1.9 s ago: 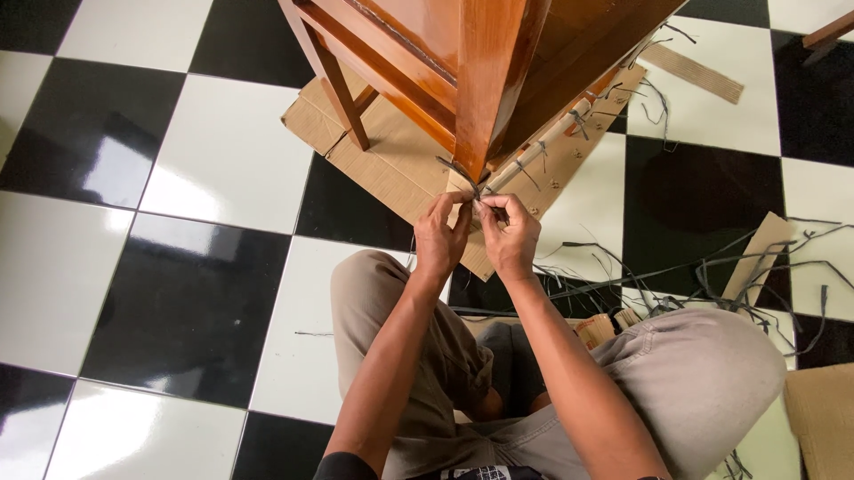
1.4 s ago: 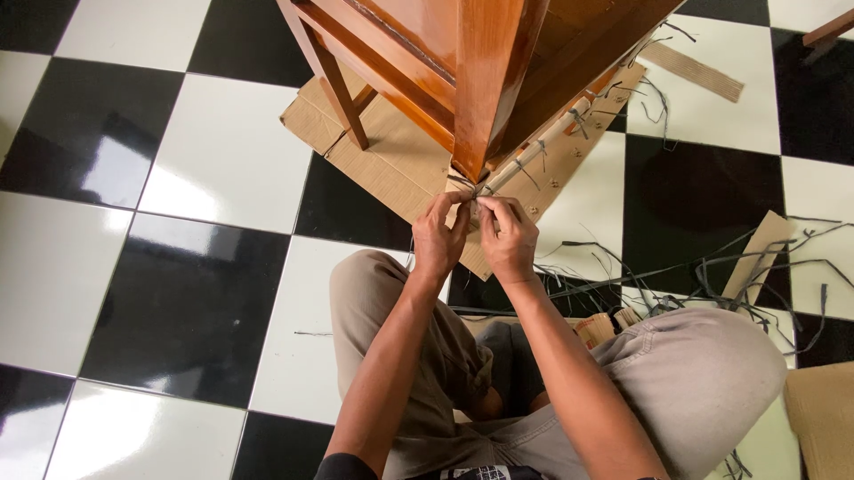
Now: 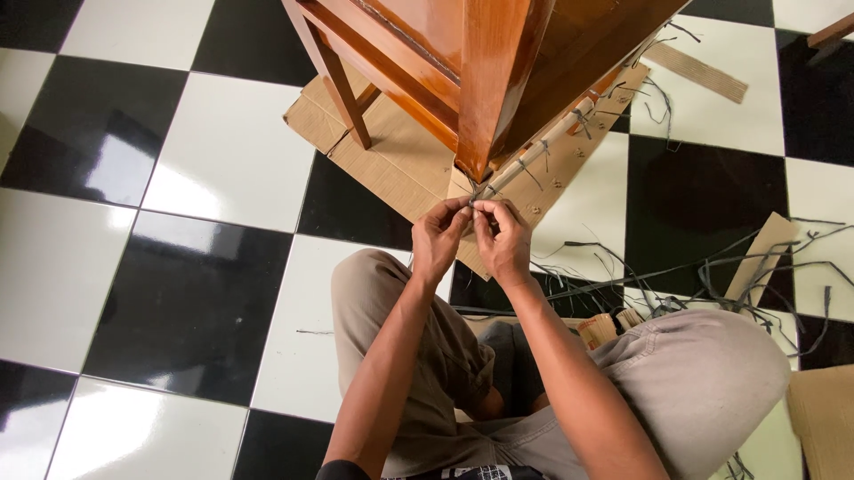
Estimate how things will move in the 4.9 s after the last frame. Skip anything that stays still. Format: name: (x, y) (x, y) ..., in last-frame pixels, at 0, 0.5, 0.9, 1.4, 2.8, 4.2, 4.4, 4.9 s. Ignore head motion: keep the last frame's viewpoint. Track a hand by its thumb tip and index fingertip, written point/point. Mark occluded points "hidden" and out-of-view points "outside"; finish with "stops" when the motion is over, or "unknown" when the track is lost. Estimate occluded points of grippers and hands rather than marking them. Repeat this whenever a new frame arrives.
gray raffia tie string: (474, 199) (478, 198) (471, 200) (470, 195) (469, 196) (469, 181) stops
left hand: (468, 212)/(471, 202) (470, 210)/(472, 203) (462, 204)/(464, 198) (444, 189)/(449, 187) (446, 174)/(446, 176) (477, 208)/(469, 207) (497, 233)/(491, 230) (494, 295)/(494, 293)
right hand: (479, 210)/(475, 208) (480, 210)/(479, 208) (474, 209)/(474, 206) (492, 206)/(492, 203) (491, 221)/(492, 231) (505, 260)/(506, 263) (510, 275)/(509, 278) (527, 311)/(530, 310)

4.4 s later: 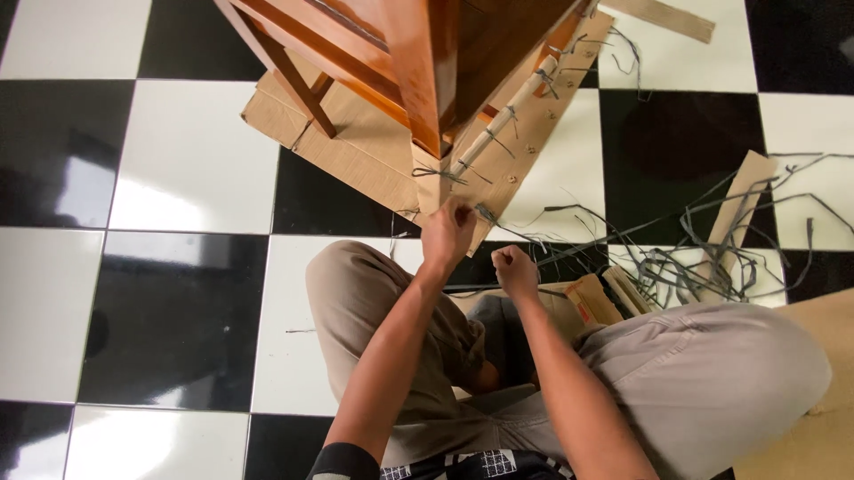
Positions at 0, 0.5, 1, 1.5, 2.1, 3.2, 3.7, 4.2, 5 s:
thin gray raffia string: hidden hidden hidden (609, 278) (567, 249) (509, 200) (481, 216) (478, 178) (448, 181)
left hand: (475, 215)/(469, 213) (486, 276)/(486, 274) (490, 290)/(492, 285) (479, 293)/(480, 288) (500, 272)/(504, 268) (478, 222)/(481, 227) (456, 155)/(402, 145) (448, 186)/(415, 151) (444, 196)/(419, 152)
right hand: (498, 255)/(499, 258) (523, 287)/(526, 285) (584, 298)/(615, 302) (592, 289)/(596, 286) (576, 238)/(574, 238) (516, 185)/(516, 190) (482, 196)/(479, 202) (472, 167)/(480, 171) (439, 189)/(443, 178)

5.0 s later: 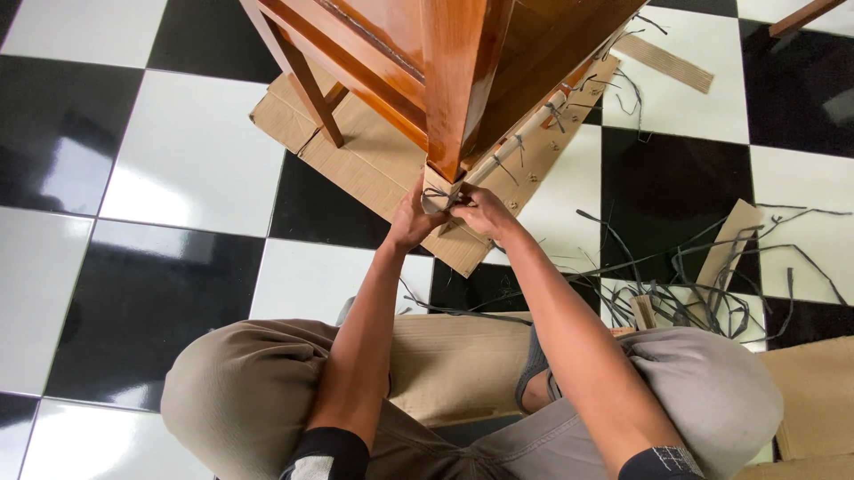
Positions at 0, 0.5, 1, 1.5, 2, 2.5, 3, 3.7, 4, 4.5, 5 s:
left hand: (454, 217)/(433, 171) (440, 208)/(436, 166) (434, 165)/(437, 171) (396, 179)/(401, 183) (414, 208)/(416, 211) (449, 214)/(450, 219) (459, 219)/(459, 220) (463, 230)/(466, 227) (456, 228)/(450, 219) (448, 214)/(449, 220) (433, 205)/(441, 210)
right hand: (448, 209)/(452, 199) (448, 213)/(449, 200) (448, 217)/(449, 196) (465, 209)/(467, 195) (468, 207)/(464, 214) (459, 226)/(456, 228) (456, 237)/(453, 239) (454, 212)/(451, 207) (456, 211)/(453, 206) (468, 220)/(455, 213) (457, 212)/(456, 214)

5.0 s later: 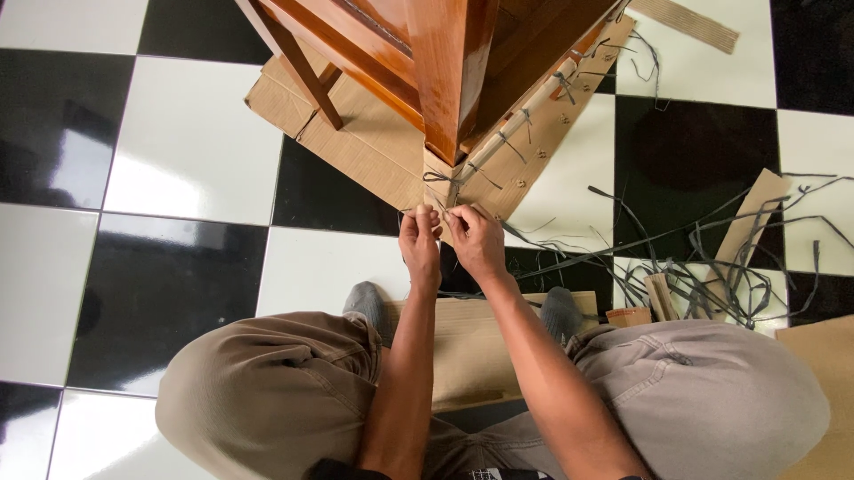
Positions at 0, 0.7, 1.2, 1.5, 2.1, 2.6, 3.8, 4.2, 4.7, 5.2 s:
thin gray raffia string: (440, 208) (447, 213) (448, 215) (450, 203) (449, 205) (448, 197) (458, 207) (452, 204) (449, 204) (446, 207)
left hand: (424, 207)/(433, 211) (444, 216)/(449, 213) (444, 218)/(439, 215) (432, 209)/(427, 210) (425, 209)/(428, 214) (438, 214)/(441, 211) (463, 224)/(472, 214) (458, 224)/(465, 220) (447, 225)/(454, 218) (439, 215)/(446, 218)
right hand: (448, 214)/(448, 216) (451, 222)/(450, 218) (461, 217)/(457, 211) (477, 210)/(470, 205) (476, 226)/(470, 223) (473, 220)/(462, 221) (462, 231)/(453, 228) (456, 201)/(464, 199) (455, 206)/(457, 203) (452, 209)/(448, 203)

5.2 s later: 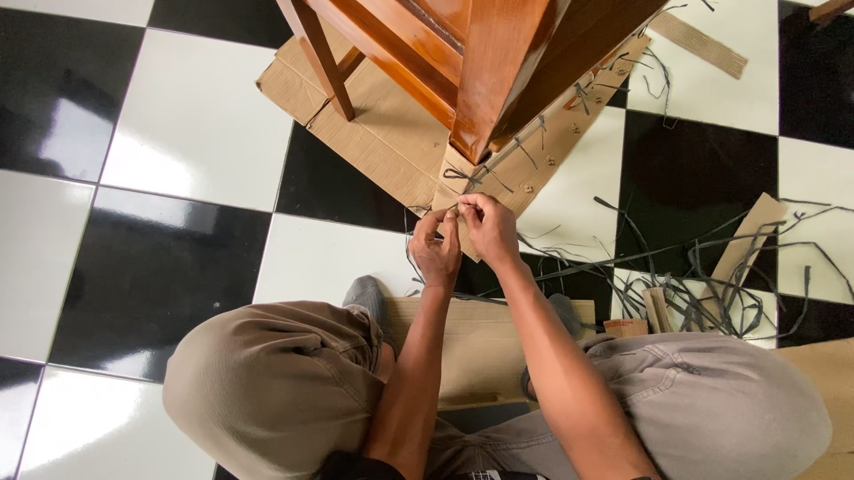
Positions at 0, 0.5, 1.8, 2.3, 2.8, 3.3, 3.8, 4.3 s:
left hand: (448, 214)/(455, 216) (432, 206)/(428, 196) (441, 211)/(426, 189) (452, 206)/(455, 207) (452, 204)/(457, 205) (451, 207)/(455, 208) (453, 210)/(453, 203) (440, 196)/(442, 195)
right hand: (460, 208)/(457, 202) (457, 209)/(456, 207) (460, 205)/(460, 202) (462, 209)/(460, 203) (467, 207)/(458, 202) (463, 209)/(457, 204) (463, 211)/(458, 206) (482, 202)/(479, 199)

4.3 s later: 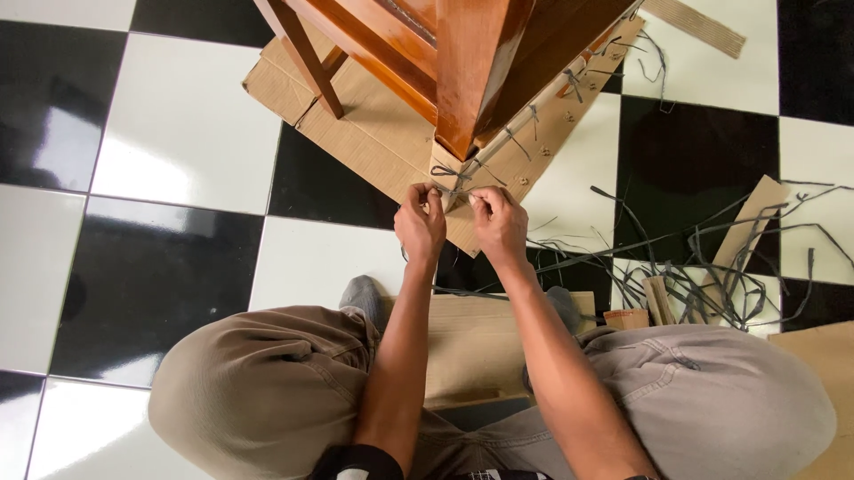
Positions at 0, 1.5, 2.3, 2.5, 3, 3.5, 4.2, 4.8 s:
thin gray raffia string: hidden hidden hidden hidden (539, 245) (550, 243) (462, 267) (476, 263)
left hand: (433, 193)/(435, 192) (464, 218)/(463, 219) (491, 287)/(490, 285) (489, 287)/(491, 286) (480, 272)/(482, 272) (482, 279)/(481, 281) (451, 247)/(460, 251) (440, 228)/(442, 231)
right hand: (475, 197)/(472, 194) (475, 232)/(477, 235) (546, 261)/(551, 252) (553, 263)/(553, 254) (524, 265)/(529, 247) (547, 265)/(552, 250) (473, 283)/(461, 272) (519, 270)/(522, 265)

